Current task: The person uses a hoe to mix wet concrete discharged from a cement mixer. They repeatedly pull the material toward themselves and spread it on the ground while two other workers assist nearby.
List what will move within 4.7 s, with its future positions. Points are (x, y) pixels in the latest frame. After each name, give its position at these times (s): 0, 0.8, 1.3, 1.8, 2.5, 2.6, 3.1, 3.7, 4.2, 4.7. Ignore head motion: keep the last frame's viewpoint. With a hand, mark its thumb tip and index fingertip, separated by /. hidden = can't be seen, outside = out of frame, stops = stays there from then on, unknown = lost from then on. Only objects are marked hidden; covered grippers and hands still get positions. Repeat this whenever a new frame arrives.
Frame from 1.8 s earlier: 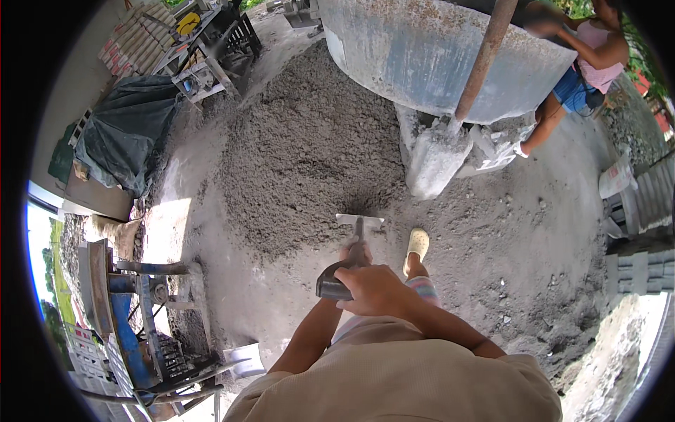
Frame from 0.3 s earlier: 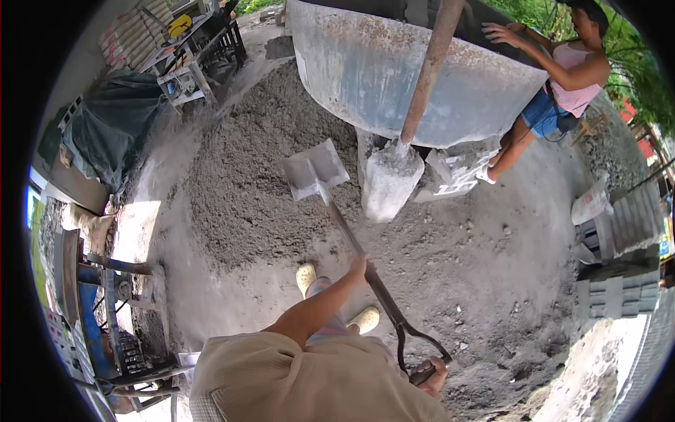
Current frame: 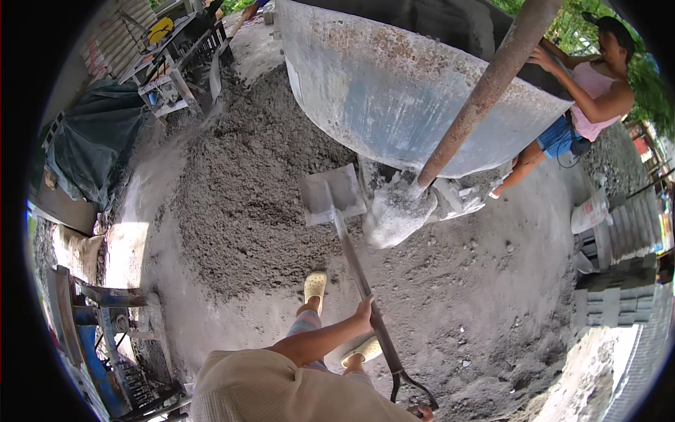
metal shovel with dark D-handle: (360, 276) (344, 233) (308, 280) (353, 321) (335, 196) (329, 199) (340, 261) (293, 296) (368, 355) (343, 188)
left hand: (371, 290)/(374, 298) (356, 235)/(353, 238) (304, 263)/(306, 266) (372, 336)/(369, 335) (301, 194)/(300, 201) (310, 203)/(309, 213) (349, 258)/(346, 261) (291, 262)/(294, 267) (384, 379)/(381, 379) (313, 192)/(313, 191)
right hand: (427, 403)/(425, 406) (374, 329)/(376, 330) (358, 370)/(363, 360) (397, 421)/outside (360, 271)/(362, 275) (355, 273)/(357, 276) (374, 361)/(378, 361) (350, 403)/(357, 399) outside (363, 258)/(364, 263)

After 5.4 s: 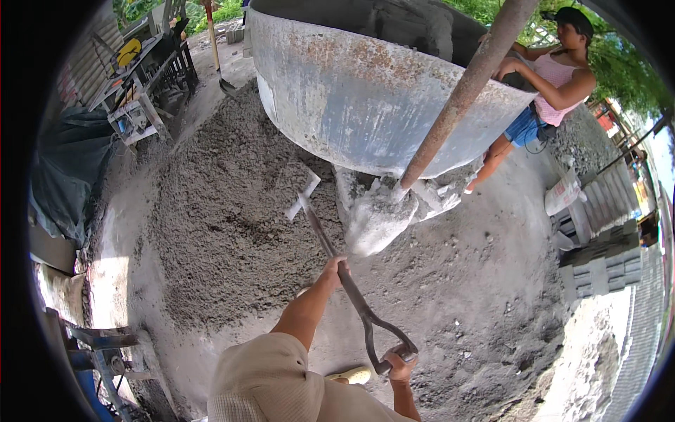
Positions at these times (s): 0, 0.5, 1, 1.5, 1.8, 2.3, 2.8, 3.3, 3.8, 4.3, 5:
metal shovel with dark D-handle: (335, 261) (299, 321) (354, 342) (318, 239) (312, 202) (326, 244) (285, 292) (305, 397) (300, 409) outside outside
left hand: (345, 257)/(341, 261) (274, 291)/(277, 296) (371, 345)/(368, 348) (329, 260)/(326, 260) (247, 231)/(251, 233) (337, 241)/(336, 249) (276, 277)/(284, 280) (302, 364)/(317, 362) (298, 389)/(321, 389) (249, 413)/(259, 407) outside
right hand: (389, 355)/(392, 355) (380, 404)/(392, 393) (437, 421)/outside (373, 333)/(372, 337) (346, 271)/(348, 274) (379, 341)/(381, 343) (359, 406)/(361, 392) outside outside outside outside

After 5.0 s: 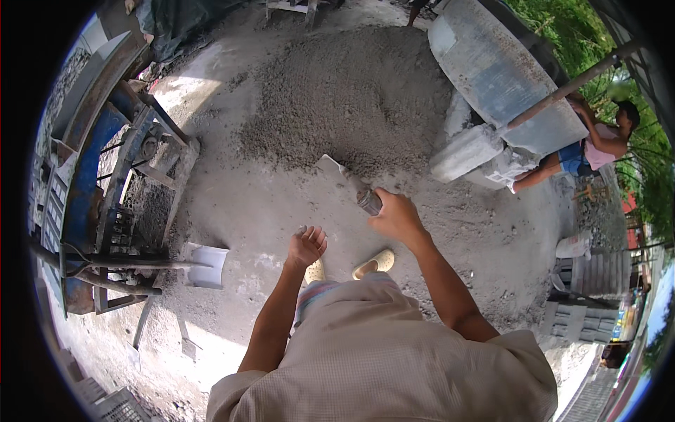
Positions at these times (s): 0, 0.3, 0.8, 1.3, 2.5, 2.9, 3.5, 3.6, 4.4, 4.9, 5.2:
metal shovel with dark D-handle: (353, 184) (383, 187) (419, 176) (428, 168) (446, 151) (449, 147) (420, 131) (419, 136) (458, 176) (440, 218) (448, 135)
left hand: (305, 227)/(313, 227) (369, 201)/(380, 208) (400, 186)/(405, 193) (410, 176)/(415, 181) (418, 158)/(424, 163) (426, 164)/(435, 163) (393, 143)/(402, 149) (393, 149)/(401, 153) (449, 168)/(446, 172) (446, 254)/(443, 256) (445, 146)/(442, 147)
right hand: (377, 218)/(377, 199) (394, 228)/(399, 210) (454, 201)/(452, 188) (469, 187)/(461, 175) (491, 160)/(479, 149) (490, 156)/(478, 147) (469, 124)/(462, 117) (472, 124)/(465, 122) (515, 251)/(513, 248) (475, 320)/(473, 324) (467, 198)/(467, 202)

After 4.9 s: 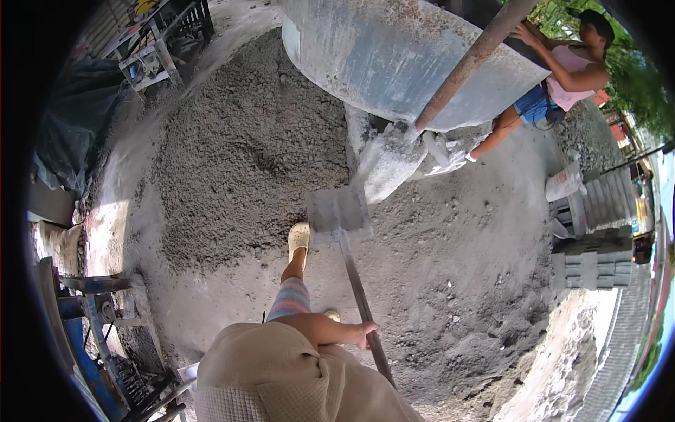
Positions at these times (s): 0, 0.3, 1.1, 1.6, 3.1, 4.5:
metal shovel with dark D-handle: (361, 295) (337, 176) (325, 175) (281, 224) (170, 337) (263, 307)
left hand: (381, 334)/(380, 335) (337, 196)/(337, 194) (334, 171)/(331, 175) (272, 205)/(281, 212) (188, 290)/(194, 300) (271, 293)/(267, 300)
right hand: (420, 410)/(416, 416) (381, 274)/(381, 280) (362, 272)/(363, 272) (320, 345)/(330, 338) outside (356, 421)/(367, 415)

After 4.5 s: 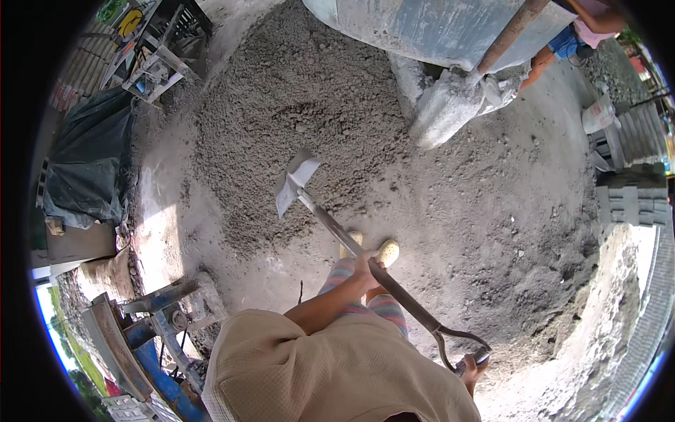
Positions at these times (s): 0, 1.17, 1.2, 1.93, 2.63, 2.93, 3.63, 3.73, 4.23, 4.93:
metal shovel with dark D-handle: (369, 264) (366, 268) (368, 270) (430, 325) (430, 340) (429, 355) (399, 381) (403, 375) (508, 321) (434, 395)
left hand: (373, 248)/(370, 256) (359, 239)/(357, 245) (361, 238)/(358, 245) (442, 314)/(440, 314) (435, 323)/(431, 323) (440, 343)/(436, 344) (407, 351)/(414, 347) (396, 342)/(405, 339) (484, 281)/(486, 283) (415, 364)/(419, 365)
right hand: (469, 357)/(476, 350) (449, 359)/(454, 355) (453, 357)/(458, 352) (481, 383)/(485, 380) (461, 400)/(462, 397) (467, 408)/(466, 404) (400, 421)/(407, 416) outside/(402, 417) (543, 371)/(544, 354) outside

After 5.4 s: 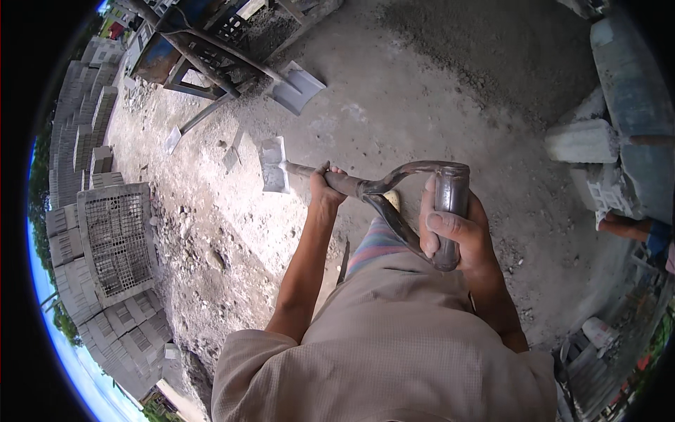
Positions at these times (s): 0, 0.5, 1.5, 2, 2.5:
metal shovel with dark D-handle: (348, 185) (460, 191) (550, 50) (541, 15) (509, 4)
left hand: (329, 163)/(329, 168) (443, 162)/(457, 172) (460, 15)/(460, 18) (561, 13)/(560, 7) unknown
right hand: (438, 221)/(432, 188) (503, 250)/(516, 208) (548, 34)/(552, 40) (537, 13)/(540, 24) outside/(528, 4)

